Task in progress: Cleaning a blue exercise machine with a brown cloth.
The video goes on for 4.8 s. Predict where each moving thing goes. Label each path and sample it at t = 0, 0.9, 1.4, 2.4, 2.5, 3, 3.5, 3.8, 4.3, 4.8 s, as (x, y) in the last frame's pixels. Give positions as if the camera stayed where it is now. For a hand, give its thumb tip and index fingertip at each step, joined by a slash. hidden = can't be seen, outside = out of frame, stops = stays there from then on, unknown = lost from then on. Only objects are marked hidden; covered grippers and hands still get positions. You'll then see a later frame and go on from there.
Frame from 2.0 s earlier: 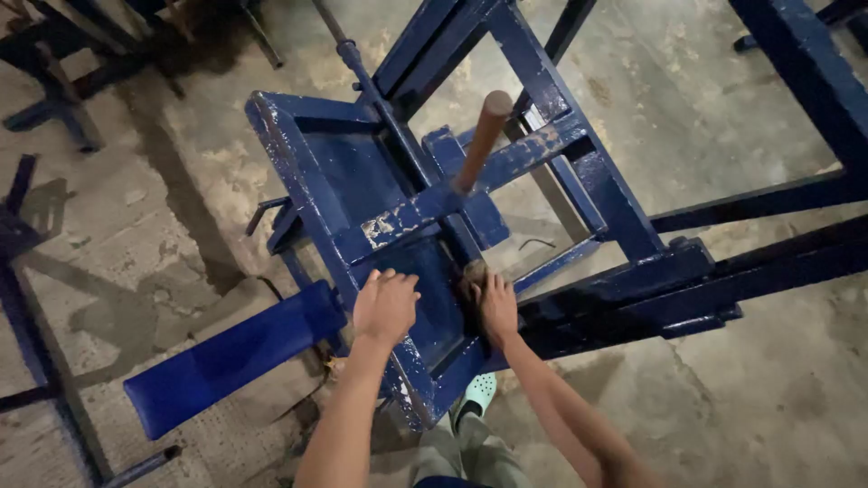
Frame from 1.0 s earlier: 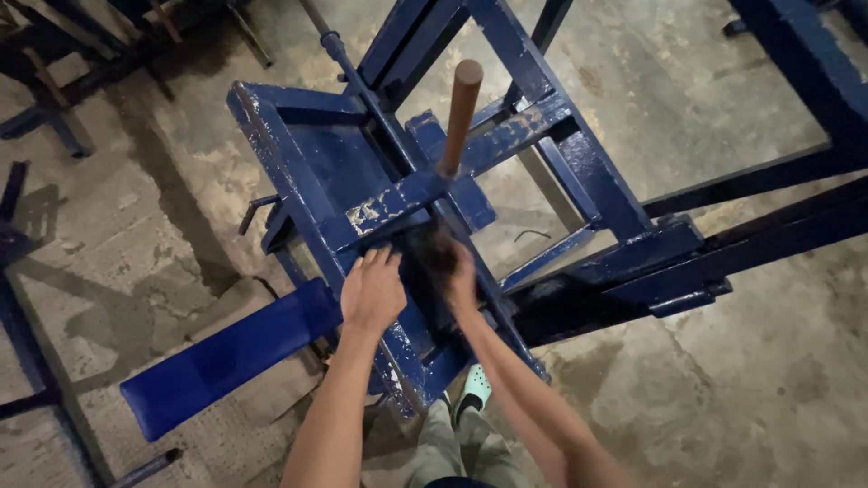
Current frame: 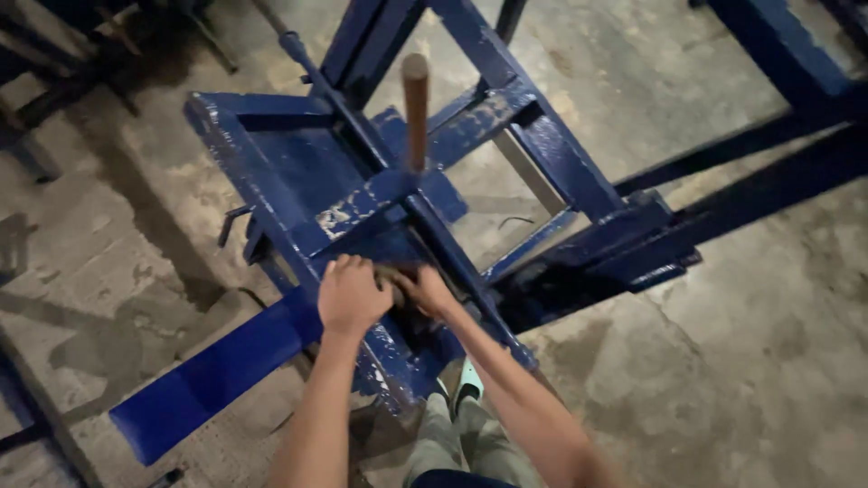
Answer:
brown cloth: (397, 282) (517, 296) (660, 210) (547, 247) (519, 264) (584, 232) (610, 167) (574, 147) (549, 97) (570, 128)
left hand: (383, 279)/(370, 275) (417, 285)/(407, 272) (506, 317)/(497, 278) (488, 317)/(485, 298) (488, 317)/(486, 298) (487, 315)/(484, 296) (498, 316)/(486, 291) (494, 311)/(482, 287) (543, 168)/(560, 111) (535, 168)/(550, 106)
right hand: (397, 274)/(393, 265) (524, 296)/(521, 284) (637, 238)/(645, 220) (547, 263)/(545, 253) (522, 274)/(520, 267) (588, 249)/(586, 233) (608, 183)/(620, 165) (567, 163)/(579, 138) (555, 131)/(566, 87) (574, 146)/(583, 106)

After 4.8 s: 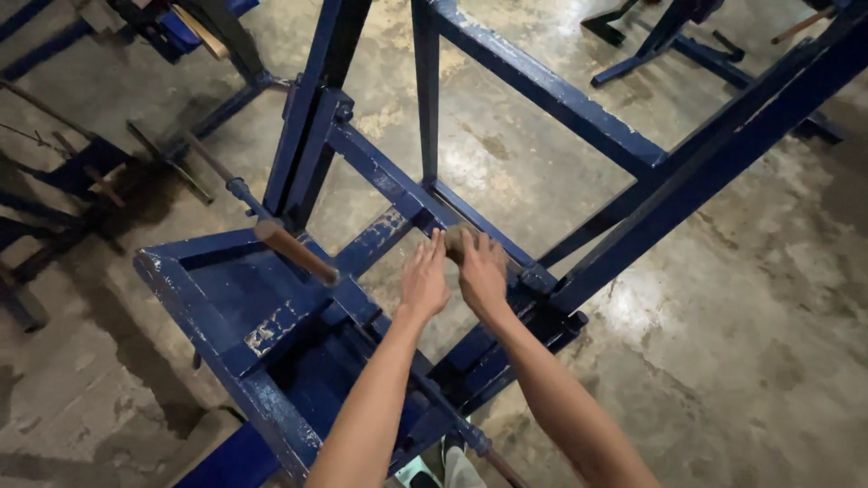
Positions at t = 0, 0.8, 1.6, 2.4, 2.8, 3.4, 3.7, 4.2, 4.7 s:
brown cloth: (460, 244) (457, 235) (354, 272) (327, 454) outside outside outside outside outside
left hand: (440, 281)/(438, 229) (400, 281)/(399, 258) (381, 325)/(376, 309) outside/(330, 474) outside outside outside outside outside/(360, 465)
right hand: (468, 258)/(465, 225) (461, 250)/(464, 220) (369, 277)/(353, 265) (348, 447)/(329, 436) outside/(347, 481) outside outside outside outside/(399, 468)

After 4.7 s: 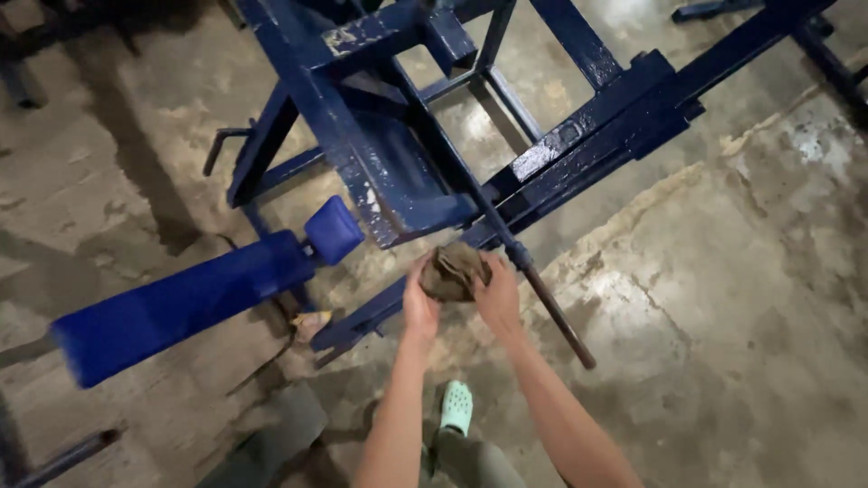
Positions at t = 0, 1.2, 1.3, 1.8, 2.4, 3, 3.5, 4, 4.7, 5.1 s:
brown cloth: (454, 272) (473, 226) (468, 224) (418, 226) (422, 218) (480, 185) (460, 232) (439, 228) (410, 261) (390, 281)
left hand: (407, 262)/(431, 247) (439, 232)/(434, 221) (439, 226)/(439, 220) (401, 226)/(408, 219) (408, 250)/(405, 236) (416, 259)/(406, 239) (423, 269)/(416, 246) (416, 299)/(399, 278) (413, 306)/(395, 280) (410, 315)/(386, 295)
right hand: (475, 273)/(478, 256) (464, 239)/(456, 228) (460, 234)/(450, 222) (413, 223)/(416, 218) (416, 200)/(424, 206) (500, 190)/(502, 187) (454, 249)/(459, 239) (437, 245)/(433, 228) (422, 284)/(406, 262) (402, 300)/(383, 284)

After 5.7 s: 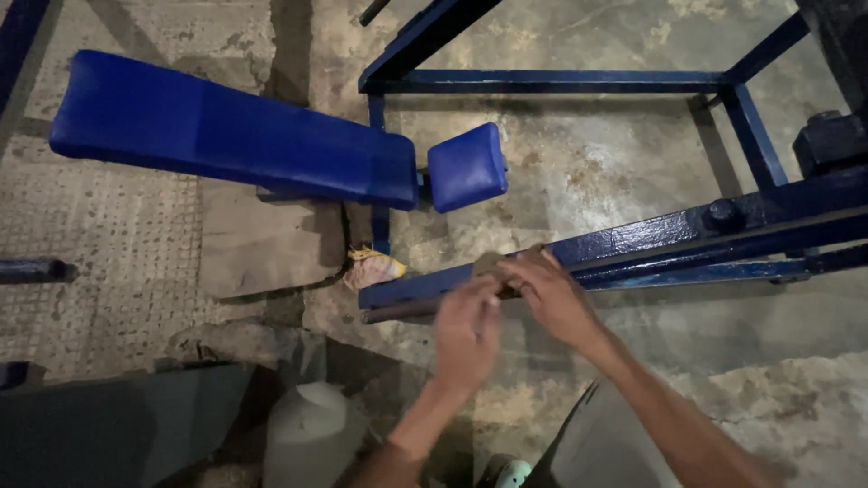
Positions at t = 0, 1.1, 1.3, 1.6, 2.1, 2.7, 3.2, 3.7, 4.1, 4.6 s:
brown cloth: (507, 270) (492, 297) (613, 254) (526, 264) (663, 248) (809, 188) (591, 265) (466, 257) (423, 265) (387, 275)
left hand: (497, 305)/(498, 287) (457, 286)/(468, 279) (496, 286)/(505, 269) (536, 279)/(529, 249) (542, 282)/(536, 253) (600, 315)/(601, 261) (543, 318)/(534, 285) (456, 258)/(454, 261) (377, 224)/(376, 217) (386, 260)/(374, 257)
right hand: (523, 287)/(502, 261) (501, 313)/(505, 309) (590, 285)/(604, 271) (508, 295)/(524, 266) (663, 277)/(685, 254) (782, 218)/(824, 200) (569, 292)/(577, 273) (487, 267)/(461, 255) (426, 261)/(415, 251) (408, 270)/(389, 267)

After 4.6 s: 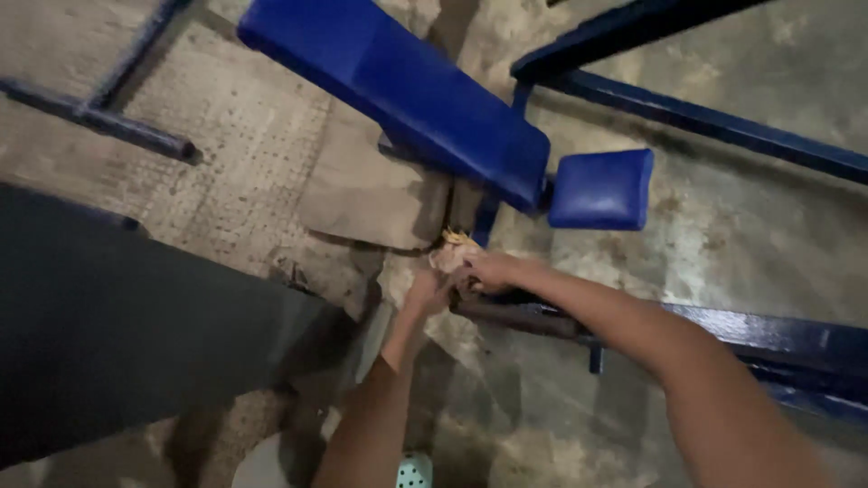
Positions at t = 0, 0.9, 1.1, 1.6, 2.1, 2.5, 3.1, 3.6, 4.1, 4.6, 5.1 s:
brown cloth: (457, 281) (464, 279) (500, 284) (662, 290) (623, 339) (633, 348) (647, 361) (619, 347) (631, 352) (566, 396) (538, 415)
left hand: (462, 267)/(450, 259) (449, 257)/(449, 250) (487, 236)/(482, 246) (618, 303)/(621, 289) (551, 390)/(553, 358) (517, 342)/(520, 315) (566, 364)/(601, 336) (584, 375)/(616, 337) (574, 397)/(609, 358) (572, 348)/(570, 368) (535, 389)/(520, 370)
right hand: (479, 283)/(461, 273) (479, 293)/(463, 287) (527, 288)/(522, 281) (681, 331)/(661, 306) (631, 327)/(640, 321) (528, 318)/(540, 302) (651, 347)/(663, 338) (633, 333)/(632, 327) (665, 357)/(650, 349) (595, 409)/(616, 386) (578, 466)/(576, 456)

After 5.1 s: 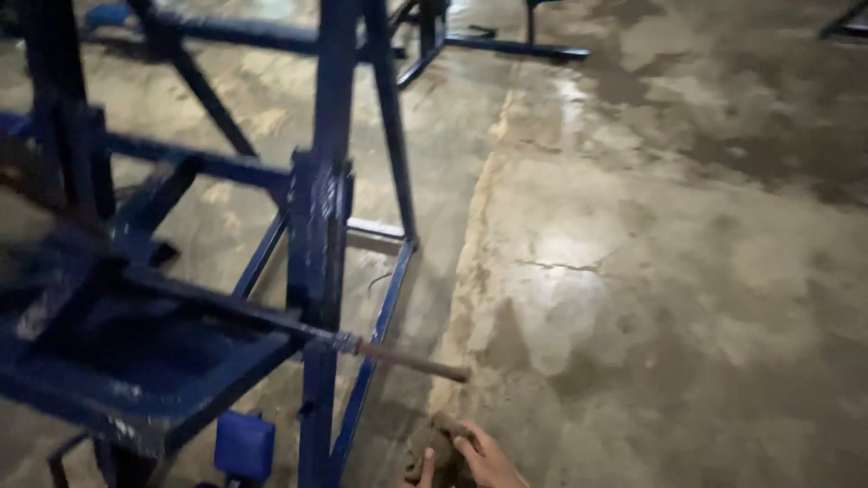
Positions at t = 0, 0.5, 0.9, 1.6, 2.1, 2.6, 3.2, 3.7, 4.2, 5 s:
brown cloth: (437, 450) (531, 457) (590, 448) (641, 261) (667, 151) (641, 55) (625, 10) outside outside outside
left hand: (422, 443)/(409, 456) (517, 442)/(516, 448) (558, 425)/(560, 426) (621, 216)/(636, 228) (646, 130)/(663, 134) (630, 31)/(639, 42) outside outside outside (580, 8)/(574, 16)
right hand: (459, 433)/(456, 426) (542, 450)/(546, 425) (619, 426)/(611, 405) (680, 241)/(657, 241) (694, 130)/(677, 135) (661, 46)/(657, 47) (634, 15)/(629, 20) outside outside/(614, 0) outside

